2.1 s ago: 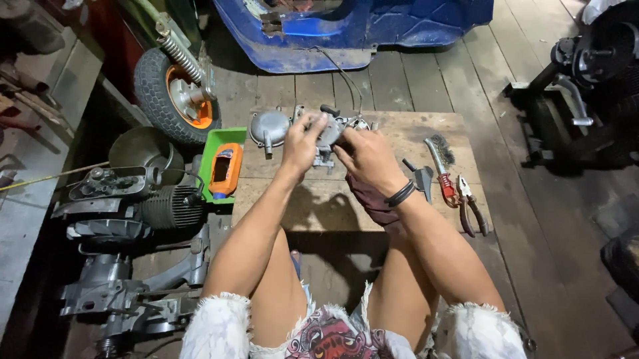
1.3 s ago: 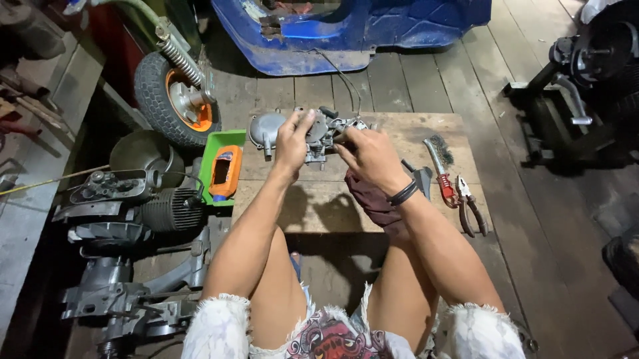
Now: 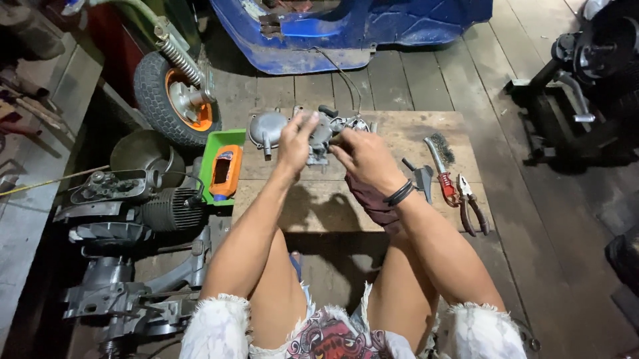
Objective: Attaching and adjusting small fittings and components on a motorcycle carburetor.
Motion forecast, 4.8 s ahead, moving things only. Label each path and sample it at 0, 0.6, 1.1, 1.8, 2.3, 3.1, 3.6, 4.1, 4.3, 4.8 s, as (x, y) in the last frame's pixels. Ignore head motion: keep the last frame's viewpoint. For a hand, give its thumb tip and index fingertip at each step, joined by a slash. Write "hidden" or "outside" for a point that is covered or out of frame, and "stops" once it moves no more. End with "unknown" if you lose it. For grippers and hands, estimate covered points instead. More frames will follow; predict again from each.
left hand: (321, 118)/(325, 122) (313, 111)/(317, 119) (327, 119)/(327, 125) (315, 114)/(319, 121) (317, 114)/(322, 120) (325, 115)/(326, 123) (308, 107)/(314, 116) (316, 112)/(319, 120) (325, 117)/(324, 124) (330, 120)/(333, 125)

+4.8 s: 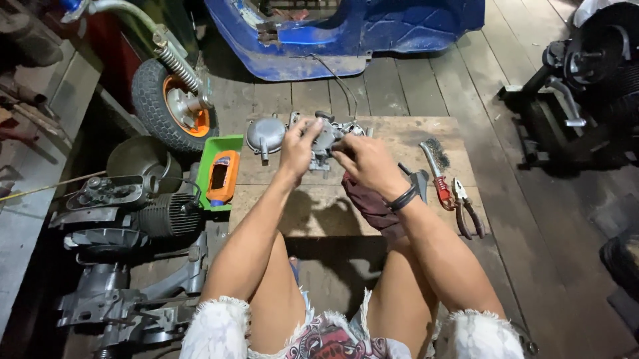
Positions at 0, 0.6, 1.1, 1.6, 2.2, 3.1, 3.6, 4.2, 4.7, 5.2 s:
grey metal carburetor body: (319, 142) (321, 144) (314, 139) (314, 137) (314, 138) (314, 136) (309, 134) (324, 145) (295, 132) (338, 134)
small thin metal tool: hidden hidden hidden hidden (338, 144) (345, 144) (369, 128) (377, 130) (384, 131) (403, 131)
left hand: (325, 124)/(329, 129) (327, 126)/(328, 131) (315, 120)/(319, 126) (312, 116)/(317, 125) (314, 116)/(320, 124) (317, 115)/(320, 121) (299, 112)/(309, 115) (323, 124)/(330, 134) (286, 107)/(296, 114) (329, 109)/(341, 113)
right hand: (336, 156)/(339, 151) (333, 155)/(340, 150) (336, 153)/(343, 147) (338, 151)/(342, 146) (336, 149)/(345, 143) (356, 151)/(360, 143) (375, 134)/(376, 130) (340, 159)/(337, 152) (387, 132)/(386, 130) (415, 139)/(417, 129)

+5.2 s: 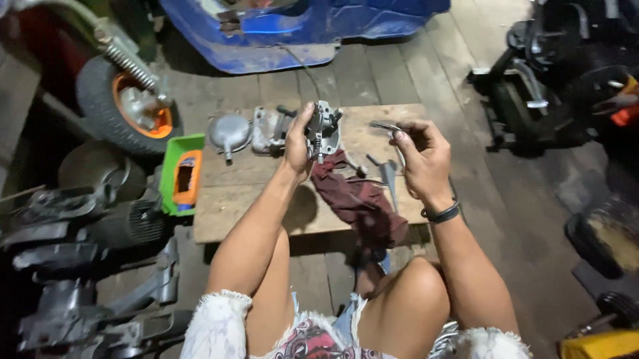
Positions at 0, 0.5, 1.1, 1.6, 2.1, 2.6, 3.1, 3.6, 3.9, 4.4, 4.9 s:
grey metal carburetor body: (321, 131) (354, 137) (352, 133) (360, 131) (369, 129) (370, 124) (371, 124) (332, 117) (328, 118) (335, 125) (343, 130)
small thin metal tool: (386, 127) (398, 120) (389, 120) (382, 117) (398, 111) (405, 106) (408, 104) (388, 100) (380, 106) (361, 127) (360, 129)
left hand: (311, 105)/(323, 109) (348, 124)/(348, 123) (351, 114)/(345, 117) (353, 113)/(341, 110) (376, 124)/(356, 106) (374, 123)/(354, 108) (380, 126)/(357, 108) (322, 103)/(322, 106) (315, 96)/(321, 109) (338, 108)/(331, 109) (361, 120)/(349, 110)
right hand: (399, 134)/(401, 124) (400, 127)/(405, 116) (381, 131)/(391, 116) (377, 116)/(383, 113) (386, 118)/(401, 106) (389, 116)/(409, 103) (394, 116)/(414, 103) (398, 112)/(396, 102) (388, 112)/(388, 104) (359, 133)/(360, 128) (359, 135)/(366, 135)

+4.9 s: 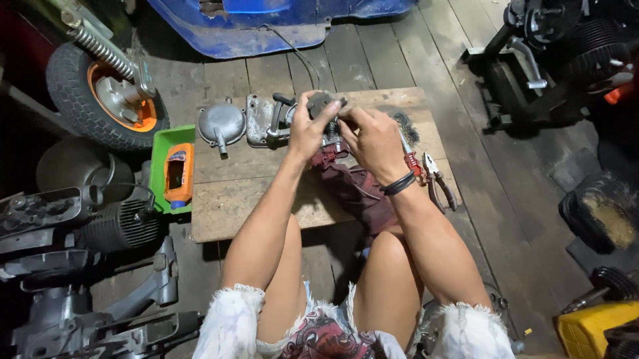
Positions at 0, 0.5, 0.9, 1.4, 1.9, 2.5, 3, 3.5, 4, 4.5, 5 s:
grey metal carburetor body: (323, 117) (322, 116) (334, 123) (323, 119) (274, 154) (263, 179) (267, 180) (264, 181) (268, 176) (273, 172) (276, 171)
small thin metal tool: (342, 116) (341, 118) (354, 115) (342, 119) hidden hidden hidden hidden (287, 177) stops
left hand: (343, 106)/(329, 94) (341, 106)/(324, 93) (353, 116)/(334, 100) (341, 115)/(322, 98) (295, 148)/(270, 123) (269, 164)/(267, 151) (272, 163)/(271, 149) (267, 164)/(268, 149) (272, 159)/(272, 145) (280, 157)/(277, 144) (281, 156)/(278, 145)
right hand: (341, 123)/(349, 122) (348, 119)/(354, 118) (349, 127)/(355, 124) (344, 127)/(353, 128) (295, 159)/(303, 157) (286, 174)/(291, 174) (287, 181)/(294, 177) (281, 189)/(294, 185) (296, 176)/(304, 175) (291, 176)/(296, 174) (296, 174)/(297, 172)

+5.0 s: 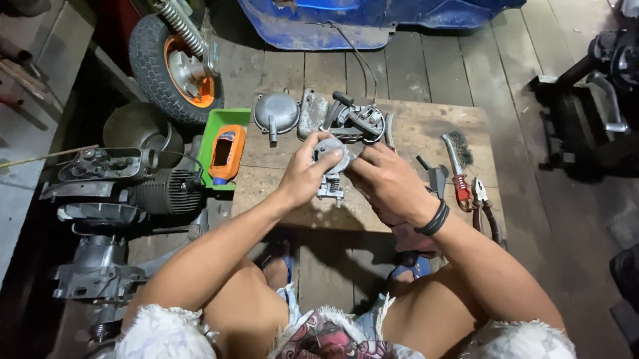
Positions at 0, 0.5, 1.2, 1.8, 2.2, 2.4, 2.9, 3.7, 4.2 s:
left hand: (340, 151)/(337, 140) (332, 145)/(327, 134) (338, 150)/(337, 139) (335, 145)/(336, 136) (338, 146)/(338, 138) (336, 143)/(336, 137) (331, 139)/(330, 131) (341, 144)/(341, 134) (330, 137)/(332, 130)

